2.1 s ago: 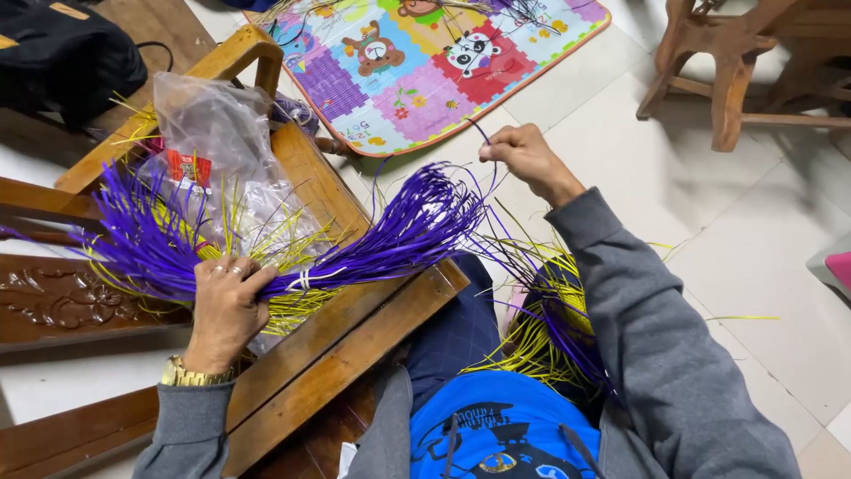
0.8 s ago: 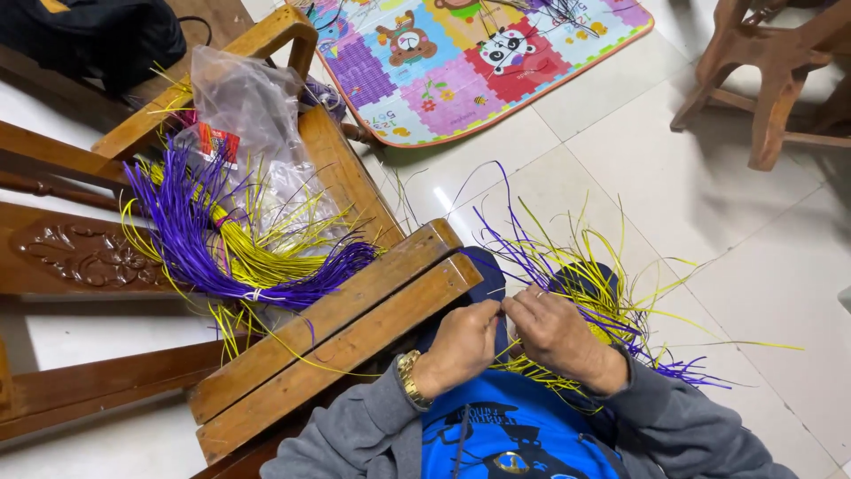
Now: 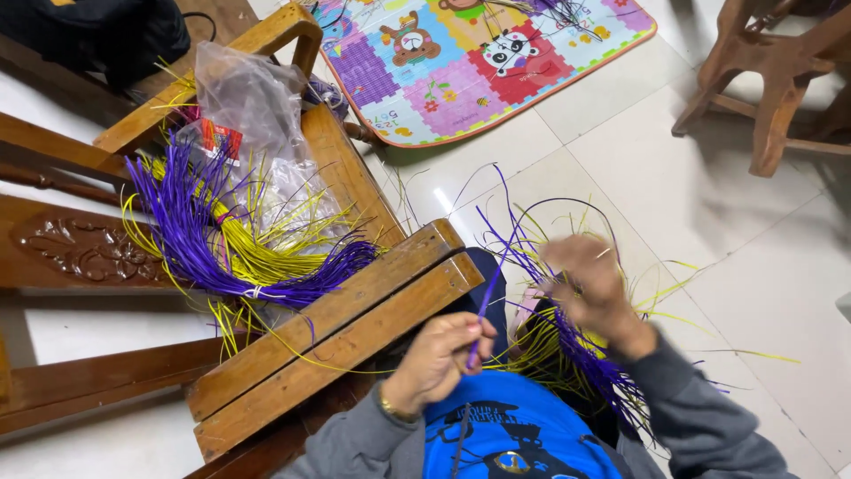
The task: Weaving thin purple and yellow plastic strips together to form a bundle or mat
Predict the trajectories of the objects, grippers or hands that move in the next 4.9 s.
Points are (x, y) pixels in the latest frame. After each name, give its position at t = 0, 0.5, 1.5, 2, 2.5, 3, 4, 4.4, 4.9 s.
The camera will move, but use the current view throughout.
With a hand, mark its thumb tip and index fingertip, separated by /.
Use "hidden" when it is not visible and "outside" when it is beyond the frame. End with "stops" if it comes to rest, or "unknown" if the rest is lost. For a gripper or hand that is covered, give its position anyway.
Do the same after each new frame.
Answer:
single purple plastic strip: (525, 216) (592, 227) (561, 278) (565, 87) (559, 95) (521, 139) (578, 260) (607, 327) (584, 272)
left hand: (475, 327)/(486, 332) (496, 343)/(508, 350) (422, 342)/(432, 349) (456, 299)/(464, 294) (522, 301)/(528, 295) (489, 274)/(503, 290) (581, 312)/(588, 302) (602, 317)/(615, 315) (524, 235)/(540, 235)
right hand: (546, 279)/(548, 259) (504, 335)/(502, 321) (690, 233)/(681, 234) (619, 250)/(618, 240) (518, 299)/(515, 296) (562, 301)/(560, 301) (582, 326)/(576, 328) (615, 339)/(604, 341) (645, 327)/(635, 314)

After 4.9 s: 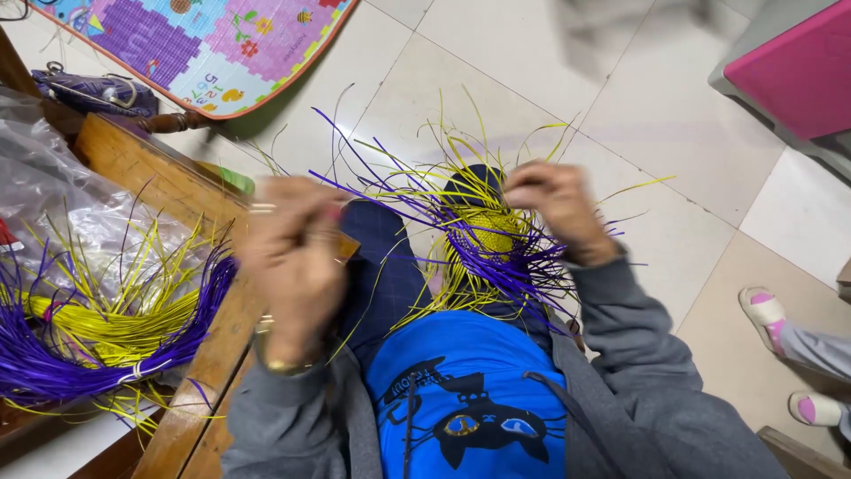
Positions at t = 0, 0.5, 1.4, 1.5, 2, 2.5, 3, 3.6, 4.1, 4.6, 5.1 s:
single purple plastic strip: (432, 197) (427, 229) (426, 229) (433, 231) (449, 232) (451, 235) (451, 235) hidden hidden hidden hidden
left hand: (332, 204)/(346, 196) (419, 242)/(421, 246) (419, 239)/(420, 243) (425, 240)/(426, 243) (447, 235)/(445, 235) (446, 240)/(450, 243) (444, 239)/(448, 244) (445, 242)/(451, 244) (448, 243)/(452, 248) stops
right hand: (528, 210)/(512, 203) (445, 239)/(436, 223) (458, 251)/(446, 247) (467, 257)/(455, 256) (473, 265)/(466, 256) (466, 248)/(464, 250) (464, 240)/(458, 246) (459, 236)/(463, 233) (454, 236)/(455, 243) (461, 230)/(464, 228) (454, 265)/(454, 265)

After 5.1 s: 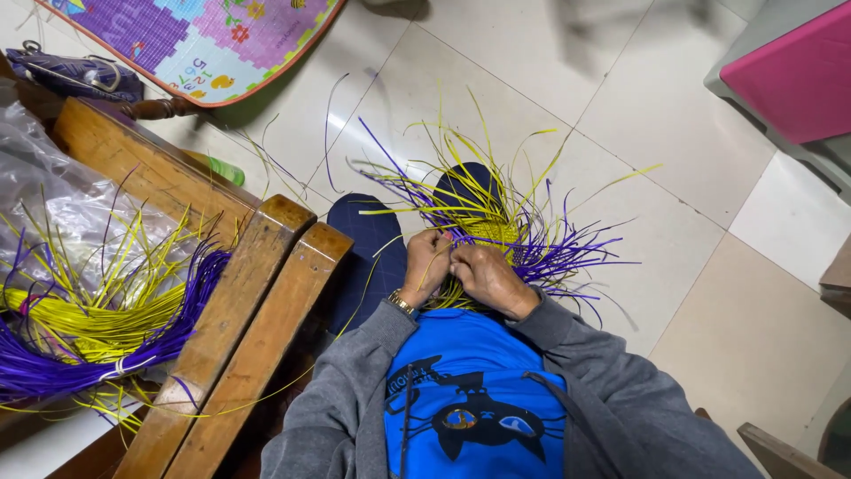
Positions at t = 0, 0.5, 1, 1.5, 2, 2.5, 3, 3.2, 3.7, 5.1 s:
left hand: (446, 237)/(449, 251) (442, 228)/(444, 244) (447, 232)/(452, 243) (466, 226)/(462, 238) (458, 221)/(463, 233) (454, 223)/(463, 217) (455, 236)/(460, 233) (452, 232)/(458, 239) (460, 236)/(467, 240) (462, 236)/(465, 239)
right hand: (455, 264)/(455, 264) (455, 259)/(436, 249) (482, 255)/(471, 251) (672, 221)/(661, 197) (475, 236)/(479, 211) (471, 234)/(475, 230) (471, 233)/(474, 231) (470, 232)/(473, 233) (473, 241)/(479, 247) (470, 247)/(467, 241)

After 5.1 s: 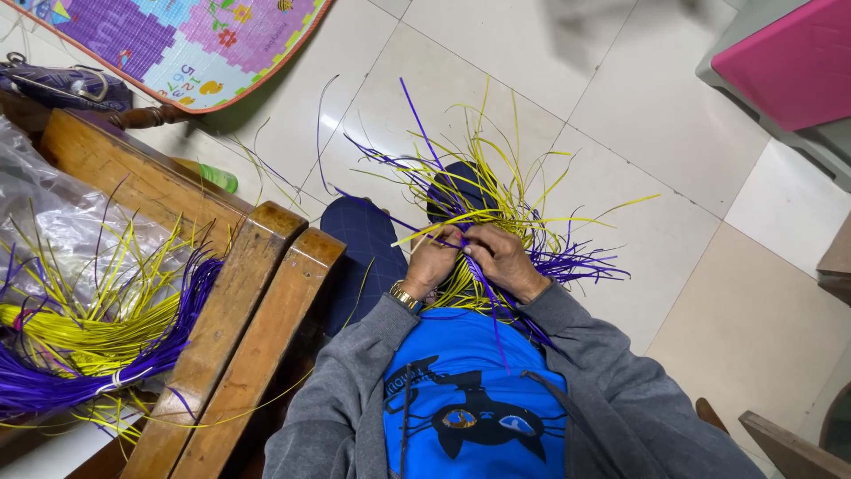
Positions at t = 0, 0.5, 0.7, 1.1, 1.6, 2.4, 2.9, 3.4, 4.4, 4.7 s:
left hand: (459, 235)/(462, 239) (459, 240)/(465, 243) (462, 238)/(464, 242) (464, 237)/(458, 243) (461, 236)/(459, 253) (454, 244)/(456, 253) (458, 242)/(462, 246) (481, 251)/(474, 252) (460, 247)/(444, 227) (465, 236)/(437, 216)
right hand: (467, 246)/(464, 240) (465, 228)/(462, 234) (462, 235)/(458, 238) (473, 248)/(465, 251) (463, 274)/(462, 257) (465, 276)/(468, 263) (463, 279)/(480, 239) (463, 286)/(469, 264) (466, 250)/(458, 232) (465, 252)/(457, 228)

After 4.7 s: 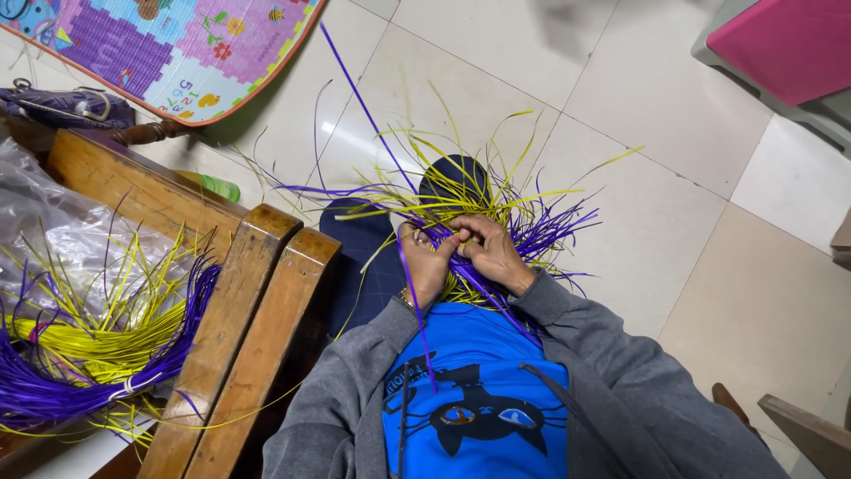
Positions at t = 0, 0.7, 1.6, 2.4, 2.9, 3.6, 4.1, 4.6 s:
left hand: (459, 233)/(431, 215) (454, 236)/(445, 231) (451, 236)/(450, 236) (456, 241)/(453, 241) (465, 249)/(464, 241) (457, 241)/(453, 239) (459, 245)/(456, 237) (465, 246)/(462, 237)
right hand: (461, 250)/(452, 226) (461, 248)/(455, 226) (456, 226)/(451, 228) (467, 217)/(471, 223) (477, 225)/(480, 231) (467, 232)/(460, 231) stops

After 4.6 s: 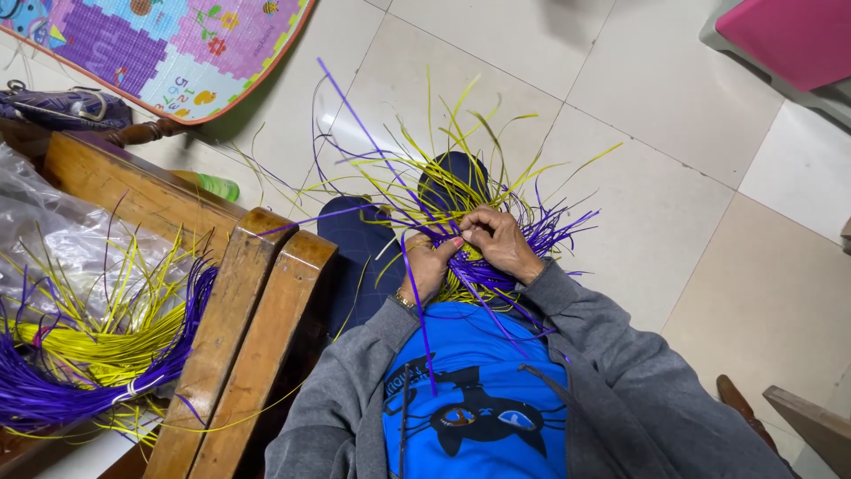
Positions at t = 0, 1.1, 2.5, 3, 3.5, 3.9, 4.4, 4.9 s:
purple and yellow woven piece: (471, 247) (470, 248) (480, 233) (479, 233) (483, 231) (486, 228) (475, 230) (467, 236)
left hand: (463, 243)/(460, 234) (452, 238)/(453, 215) (473, 251)/(422, 224) (462, 241)/(459, 232) (460, 222)/(453, 219) (463, 223)/(460, 223) (455, 221)/(455, 228) (444, 233)/(438, 229)
right hand: (466, 235)/(461, 230) (460, 237)/(457, 237) (463, 278)/(477, 230) (463, 276)/(475, 229) (460, 276)/(475, 228) (462, 278)/(475, 230) (478, 219)/(478, 216) (468, 213)/(481, 220)

